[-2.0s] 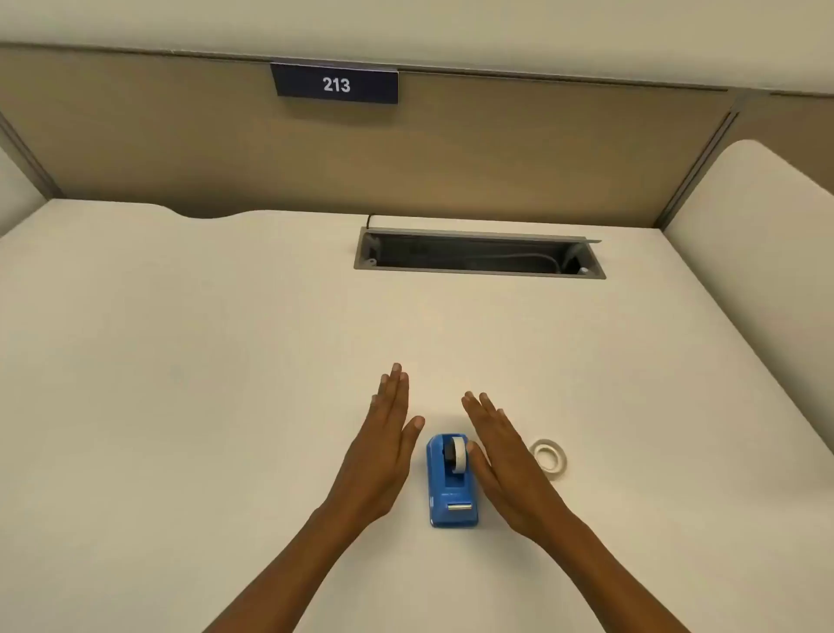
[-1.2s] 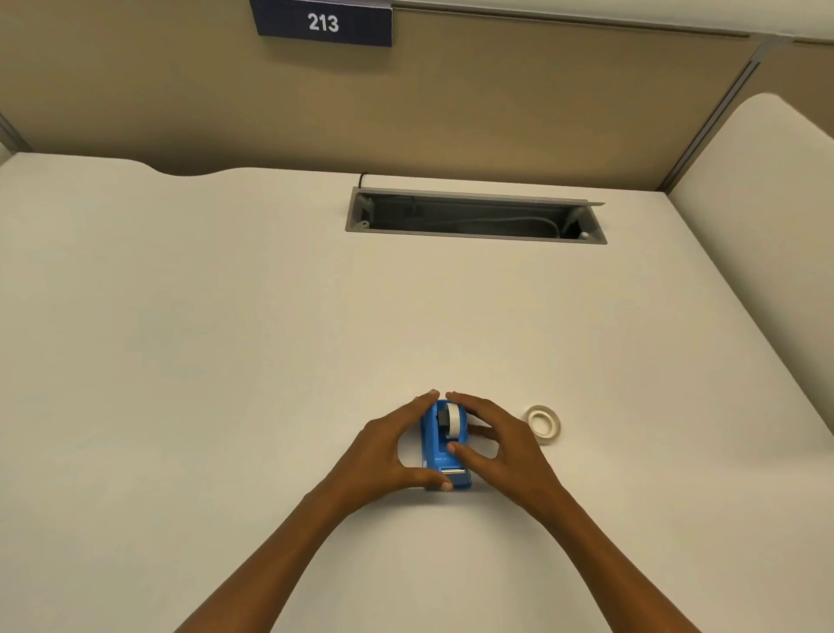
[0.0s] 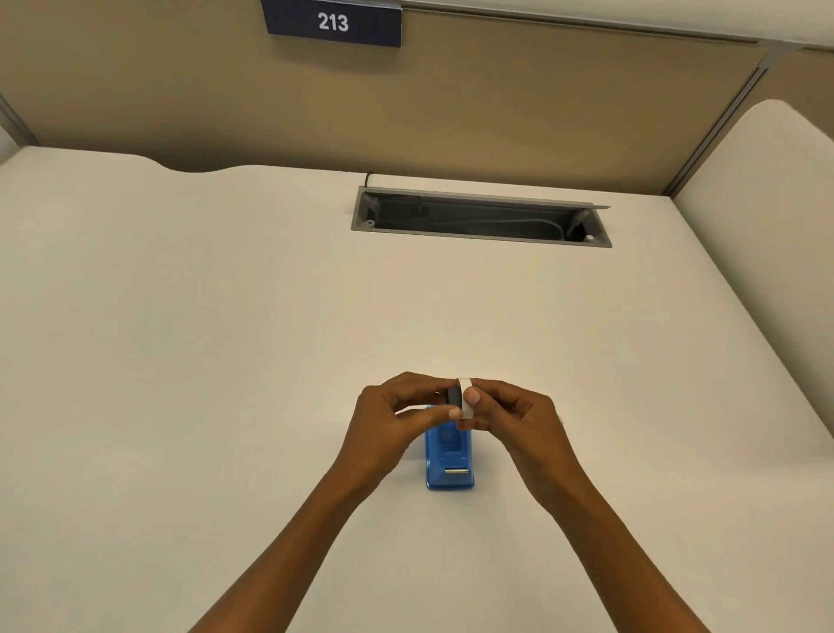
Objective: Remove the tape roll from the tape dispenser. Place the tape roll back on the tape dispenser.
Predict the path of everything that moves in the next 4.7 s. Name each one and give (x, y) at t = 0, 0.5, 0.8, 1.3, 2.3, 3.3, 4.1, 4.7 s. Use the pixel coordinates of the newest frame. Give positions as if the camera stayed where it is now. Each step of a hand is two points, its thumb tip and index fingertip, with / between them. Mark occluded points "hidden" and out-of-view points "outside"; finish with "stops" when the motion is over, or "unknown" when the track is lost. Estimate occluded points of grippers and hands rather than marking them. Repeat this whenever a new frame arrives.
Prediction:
small white tape roll: (465, 398) (464, 397) (462, 392) (464, 383) (464, 346) (449, 344) stops
black dispenser spindle: (455, 395) (452, 396) (450, 393) (446, 386) (429, 382) (416, 378) (422, 379) (433, 387)
left hand: (457, 407)/(460, 381) (454, 404)/(456, 381) (450, 395)/(453, 379) (442, 386)/(447, 372) (425, 382)/(428, 370) (413, 381)/(417, 368) (419, 382)/(421, 370) (435, 400)/(429, 373)
right hand: (471, 394)/(456, 380) (465, 399)/(455, 377) (466, 407)/(456, 370) (464, 399)/(460, 361) (460, 361)/(469, 333) (447, 359)/(457, 329) (485, 371)/(490, 344) (526, 449)/(515, 409)

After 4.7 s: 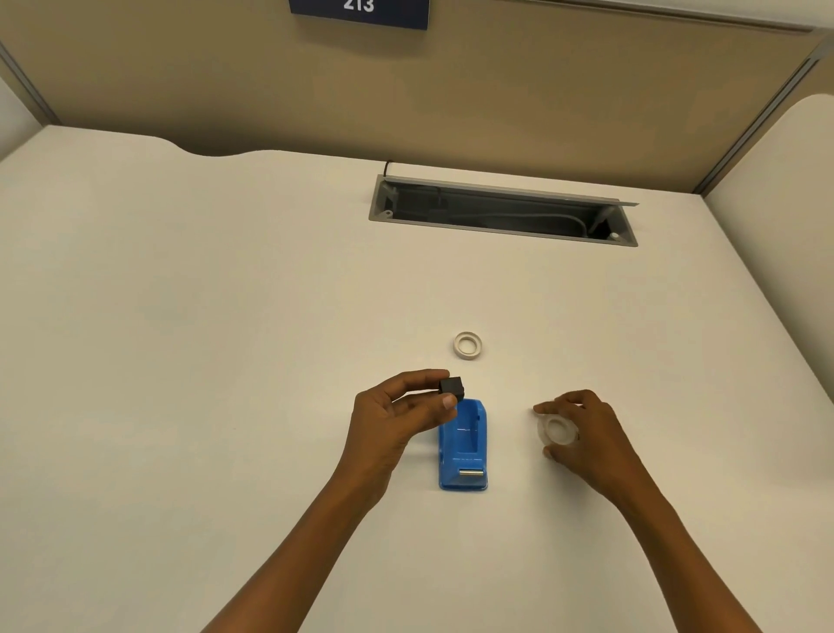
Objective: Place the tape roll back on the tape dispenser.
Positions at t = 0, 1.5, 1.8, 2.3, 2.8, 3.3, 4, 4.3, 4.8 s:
larger clear tape roll: (558, 429) (487, 399) (484, 406) (486, 407) (483, 414) (479, 417) stops
black dispenser spindle: (452, 388) (476, 389) (474, 391) (471, 384) (473, 406) (468, 413) (461, 418) stops
left hand: (455, 401)/(448, 373) (477, 403)/(473, 373) (474, 404)/(475, 377) (467, 393)/(472, 371) (451, 411)/(451, 375) (450, 415)/(449, 387) (455, 420)/(457, 389) (464, 434)/(466, 395) (466, 433)/(461, 387)
right hand: (542, 453)/(532, 411) (491, 425)/(486, 363) (484, 430)/(480, 367) (480, 412)/(477, 360) (475, 424)/(480, 378) (472, 428)/(476, 386) (467, 431)/(471, 394) (466, 428)/(475, 396) (471, 411)/(474, 395)

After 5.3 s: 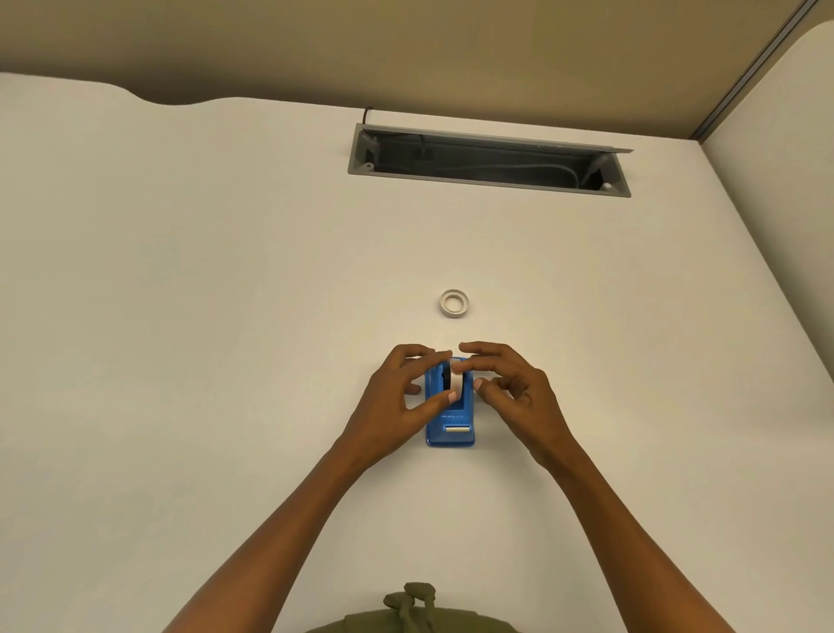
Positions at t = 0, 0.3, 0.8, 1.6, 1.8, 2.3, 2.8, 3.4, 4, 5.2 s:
right hand: (480, 378)/(456, 364) (463, 381)/(455, 355) (454, 374)/(452, 356) (465, 380)/(453, 358) (454, 384)/(453, 357) (453, 356)/(451, 357) (462, 386)/(454, 367) (456, 375)/(458, 360) stops

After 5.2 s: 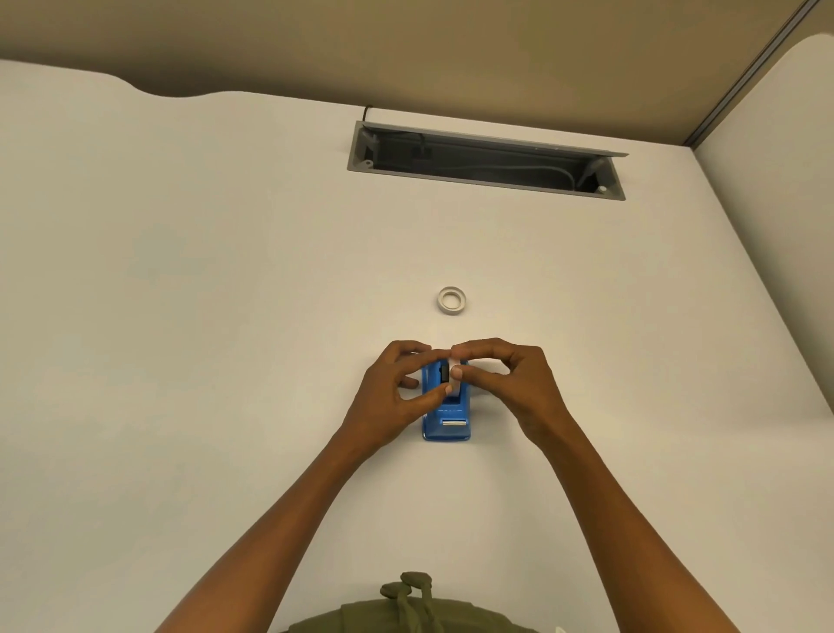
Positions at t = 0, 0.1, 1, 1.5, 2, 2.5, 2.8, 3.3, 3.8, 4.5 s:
left hand: (448, 384)/(445, 348) (449, 384)/(446, 349) (450, 387)/(445, 349) (453, 388)/(445, 337) (456, 388)/(452, 348) (462, 445)/(450, 342) (457, 443)/(447, 347) (456, 442)/(444, 346) stops
right hand: (455, 368)/(455, 354) (454, 365)/(454, 353) (451, 354)/(453, 353) (461, 351)/(457, 357) (464, 361)/(462, 370) (468, 376)/(464, 375) (471, 393)/(465, 389) (465, 414)/(466, 409) (458, 429)/(461, 422) (458, 427)/(456, 419)

